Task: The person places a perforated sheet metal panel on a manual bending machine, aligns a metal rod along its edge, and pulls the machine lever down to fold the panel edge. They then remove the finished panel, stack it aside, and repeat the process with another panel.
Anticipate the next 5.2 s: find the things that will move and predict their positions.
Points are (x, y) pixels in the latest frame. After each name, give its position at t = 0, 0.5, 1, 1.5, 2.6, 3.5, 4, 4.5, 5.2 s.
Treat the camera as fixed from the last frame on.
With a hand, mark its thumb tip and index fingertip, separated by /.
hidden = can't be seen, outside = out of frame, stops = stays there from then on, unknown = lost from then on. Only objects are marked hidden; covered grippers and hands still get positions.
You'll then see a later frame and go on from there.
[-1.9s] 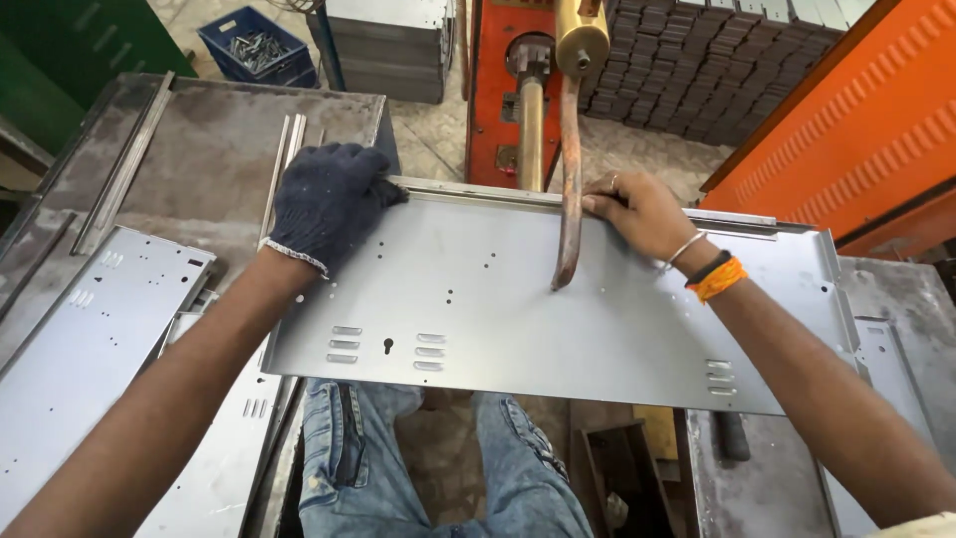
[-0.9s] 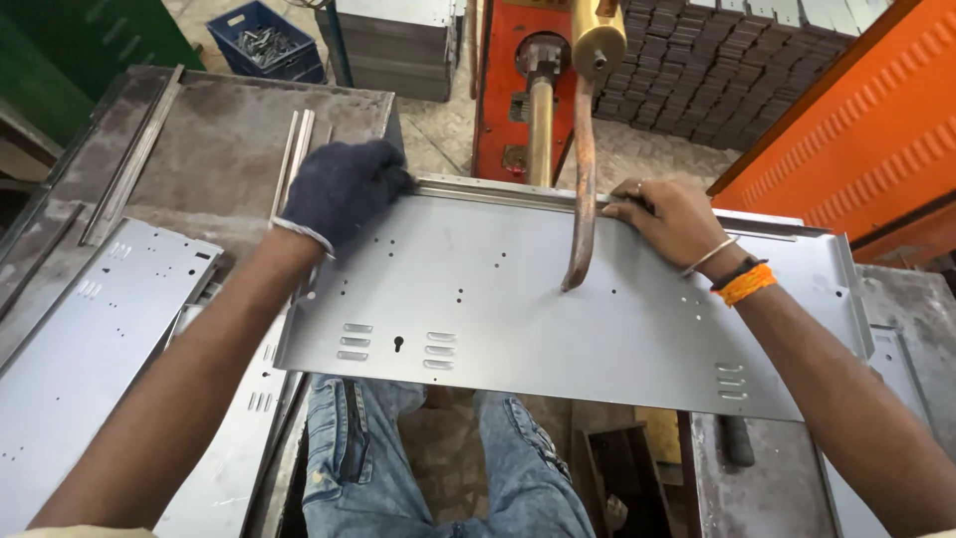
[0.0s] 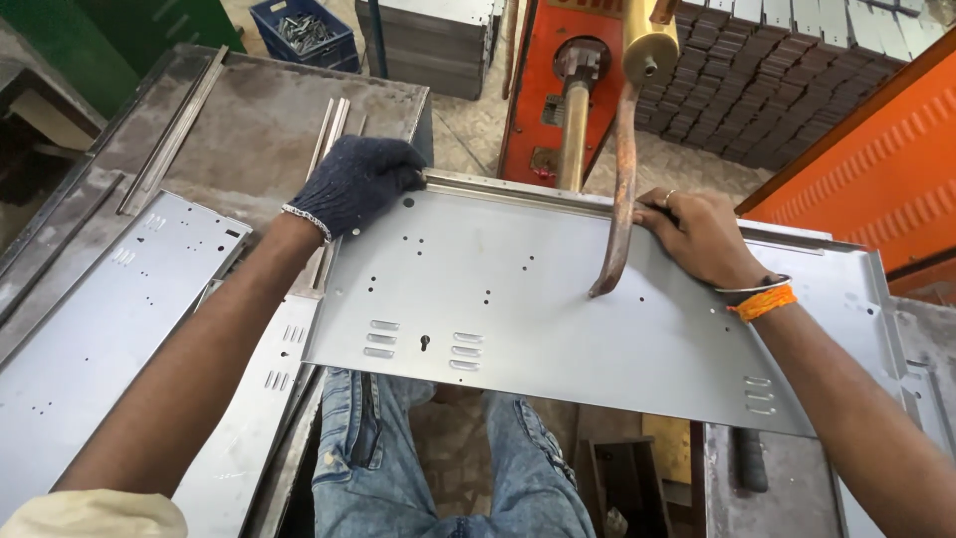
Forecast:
perforated sheet metal panel: (589, 299) (581, 300) (593, 312) (554, 381) (645, 394) (662, 409) (757, 448) (765, 440) (465, 381)
long metal guide bar: (612, 205) (622, 207) (643, 215) (607, 270) (694, 285) (689, 297) (781, 334) (780, 327) (478, 258)
thin metal strip: (612, 214) (620, 216) (640, 224) (605, 279) (692, 296) (688, 306) (779, 343) (778, 336) (475, 269)
left hand: (417, 172)/(421, 164) (434, 188)/(441, 173) (437, 189)/(437, 182) (394, 242)/(378, 237) (495, 249)/(487, 240) (510, 260)/(501, 253) (573, 225)/(574, 225) (581, 235)/(581, 236) (283, 212)/(273, 228)
right hand: (637, 214)/(641, 204) (662, 221)/(663, 206) (804, 249)/(807, 250) (793, 306)/(802, 307) (730, 302)/(751, 304) (741, 313)/(759, 316) (830, 350)/(837, 350) (839, 342)/(851, 342) (664, 287)/(679, 287)

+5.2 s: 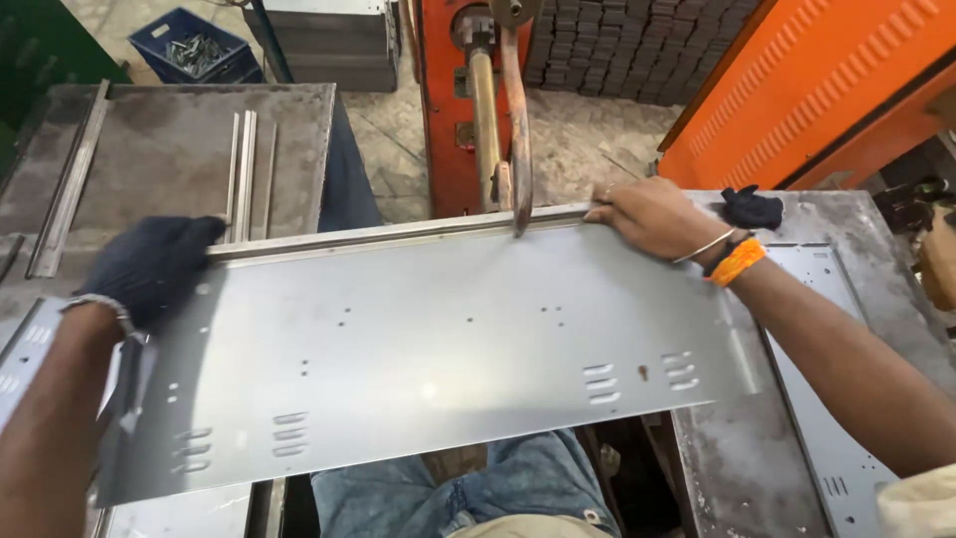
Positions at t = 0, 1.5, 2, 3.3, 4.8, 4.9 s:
perforated sheet metal panel: (433, 344) (355, 361) (323, 371) (399, 433) (102, 516) (80, 512)
long metal guide bar: (418, 229) (356, 237) (324, 256) (416, 343) (467, 360) (470, 369)
thin metal strip: (418, 239) (357, 247) (324, 265) (416, 347) hidden hidden
left hand: (217, 227)/(212, 246) (338, 256)/(330, 254) (290, 276)/(287, 269) (410, 379)/(390, 349) (103, 465)/(102, 461) (236, 406)/(238, 397)
right hand: (591, 216)/(606, 213) (577, 225)/(580, 218) (576, 225)/(574, 226) (499, 346)/(497, 320) (520, 393)/(529, 387) (517, 403)/(530, 394)

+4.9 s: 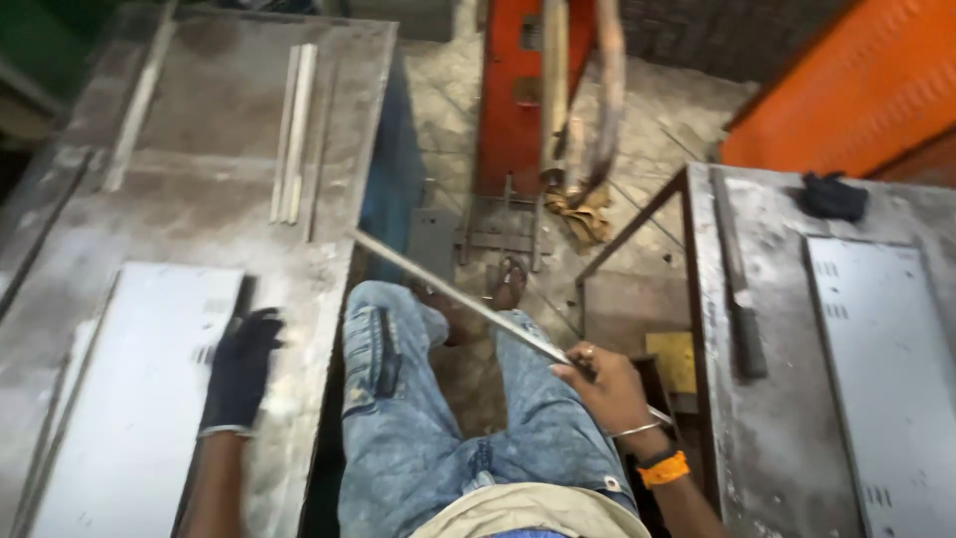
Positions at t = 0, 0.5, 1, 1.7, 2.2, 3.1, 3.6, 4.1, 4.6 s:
perforated sheet metal panel: (134, 403) hidden hidden hidden (218, 326) (218, 326) (218, 326) (218, 326) hidden
perforated sheet metal panel: (889, 386) (889, 386) (913, 396) outside (689, 385) (629, 180) (612, 166) (614, 174) (578, 170)
long metal guide bar: (511, 329) (748, 382) (842, 391) outside outside (641, 301) (722, 330) (842, 197) (618, 90)
left hand: (278, 330)/(280, 322) (691, 363)/(697, 367) (715, 387)/(714, 394) (765, 384)/(782, 402) (699, 344)/(729, 343) (630, 293)/(643, 255) (572, 294)/(579, 247) (557, 252)/(562, 239) (561, 256)/(566, 250)
right hand: (556, 370)/(569, 363) (742, 392)/(756, 396) (834, 396)/(842, 398) outside outside (642, 284)/(636, 274) (744, 350)/(765, 290) (837, 205)/(843, 192) (633, 113)/(658, 81)

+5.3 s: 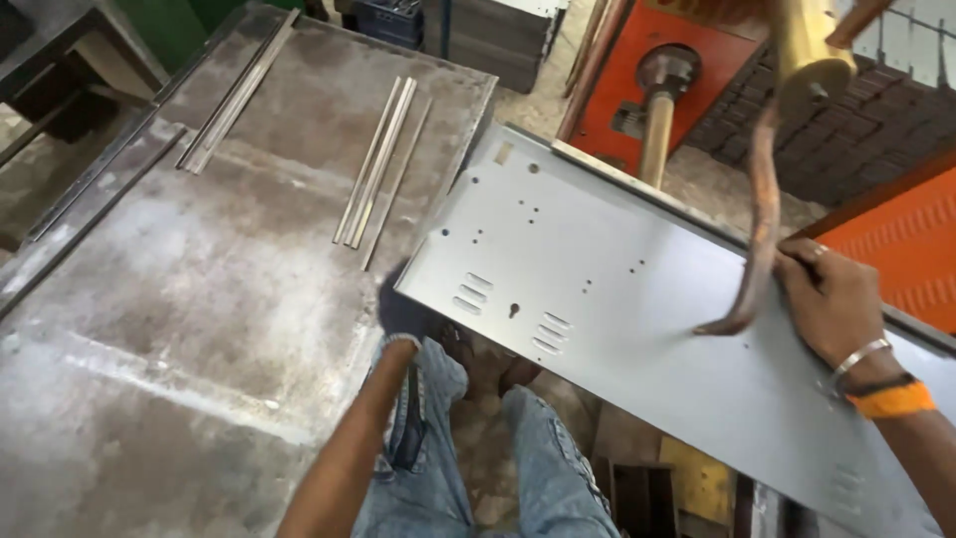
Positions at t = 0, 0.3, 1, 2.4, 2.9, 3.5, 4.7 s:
perforated sheet metal panel: (672, 321) (668, 319) (676, 335) (686, 353) (686, 349) (678, 345) (633, 434)
long metal guide bar: (739, 239) (735, 238) (710, 237) (728, 251) (727, 253) (740, 248) (707, 323)
thin metal strip: (397, 184) (397, 184) (358, 159) (690, 253) (698, 258) (697, 247) (654, 309)
left hand: (431, 287)/(418, 271) (369, 264)/(358, 258) (270, 308)/(284, 296) (507, 187)/(511, 180) (517, 182)/(514, 177) (525, 193)/(535, 185) (466, 258)/(482, 240)
right hand: (783, 259)/(783, 247) (782, 266)/(782, 254) (751, 252)/(745, 243) (757, 271)/(752, 254) (756, 270)/(754, 249) (826, 289)/(822, 272) (910, 405)/(911, 399)

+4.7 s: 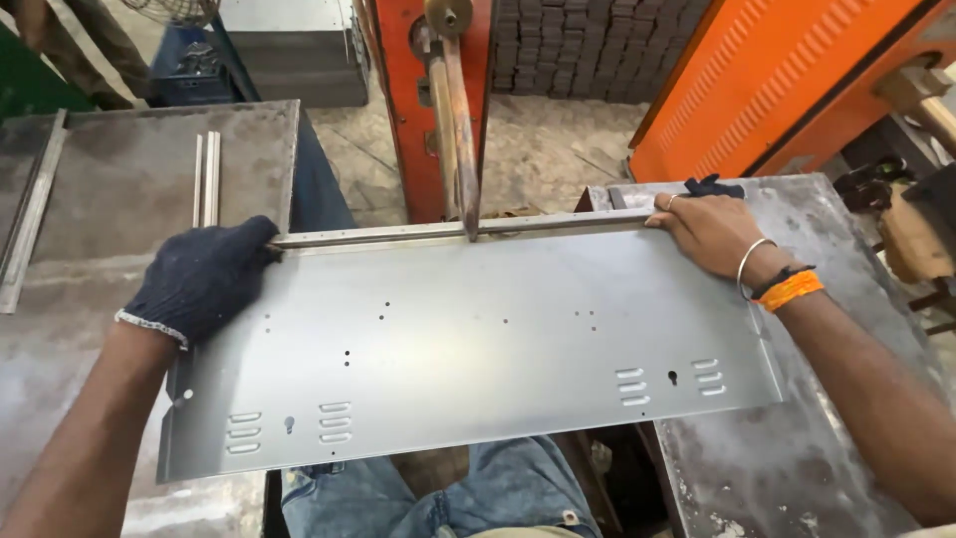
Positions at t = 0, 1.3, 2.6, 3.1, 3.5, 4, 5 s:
perforated sheet metal panel: (471, 341) (565, 333) (655, 343) (642, 337) (430, 345) (381, 361) (329, 378)
long metal guide bar: (485, 226) (573, 225) (653, 242) (638, 232) (414, 232) (395, 245) (335, 254)
thin metal strip: (485, 236) (574, 235) (654, 251) (639, 240) (415, 241) (395, 255) (336, 263)
left hand: (258, 263)/(267, 242) (371, 248)/(378, 234) (450, 220)/(443, 213) (429, 218)/(420, 222) (183, 233)/(195, 249) (350, 267)/(338, 257) (300, 274)/(295, 267)
right hand: (658, 218)/(664, 214) (622, 227)/(635, 227) (706, 249)/(714, 241) (691, 243)/(701, 232) (557, 224)/(569, 218) (515, 238)/(535, 233) (513, 232)/(512, 219)

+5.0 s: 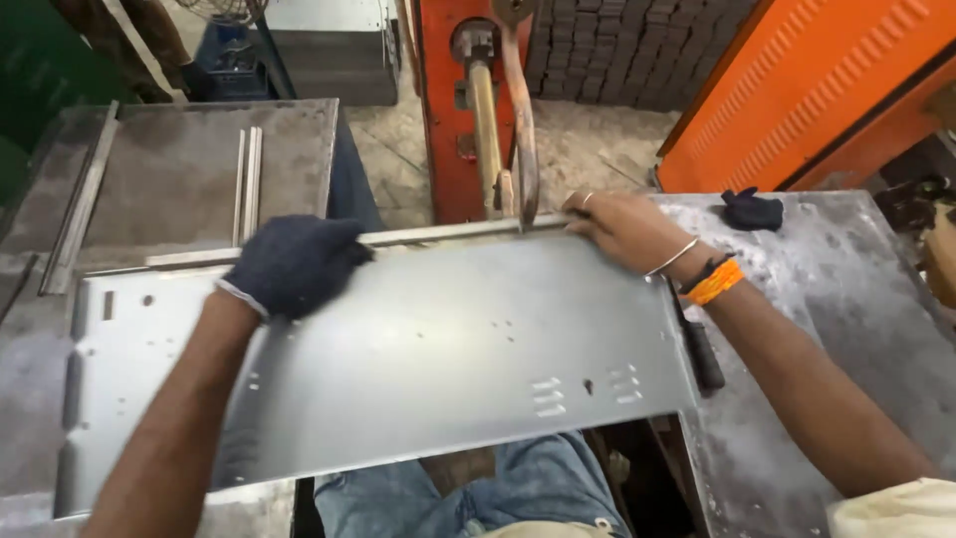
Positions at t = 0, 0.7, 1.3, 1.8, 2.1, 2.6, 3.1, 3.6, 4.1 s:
perforated sheet metal panel: (385, 356) (335, 386) (349, 400) (408, 431) (410, 434) (407, 431) (406, 438) (375, 445) outside
long metal guide bar: (396, 236) (344, 269) (362, 285) (435, 345) (433, 348) (424, 349) (431, 353) (568, 341) (494, 354)
thin metal strip: (396, 245) (344, 277) (361, 295) (434, 351) (432, 354) (424, 354) (424, 360) (370, 359) (78, 510)
left hand: (363, 254)/(356, 247) (291, 288)/(294, 273) (312, 309)/(306, 304) (388, 362)/(386, 351) (412, 385)/(405, 348) (409, 387)/(403, 346) (408, 388)/(407, 348) (349, 382)/(342, 366) (88, 516)/(71, 512)
right hand: (570, 223)/(567, 210) (561, 231)/(560, 231) (574, 245)/(567, 242) (605, 341)/(592, 318) (531, 378)/(528, 334) (521, 371)/(519, 334) (498, 358)/(499, 331) (648, 355)/(645, 339) (555, 408)/(567, 409)

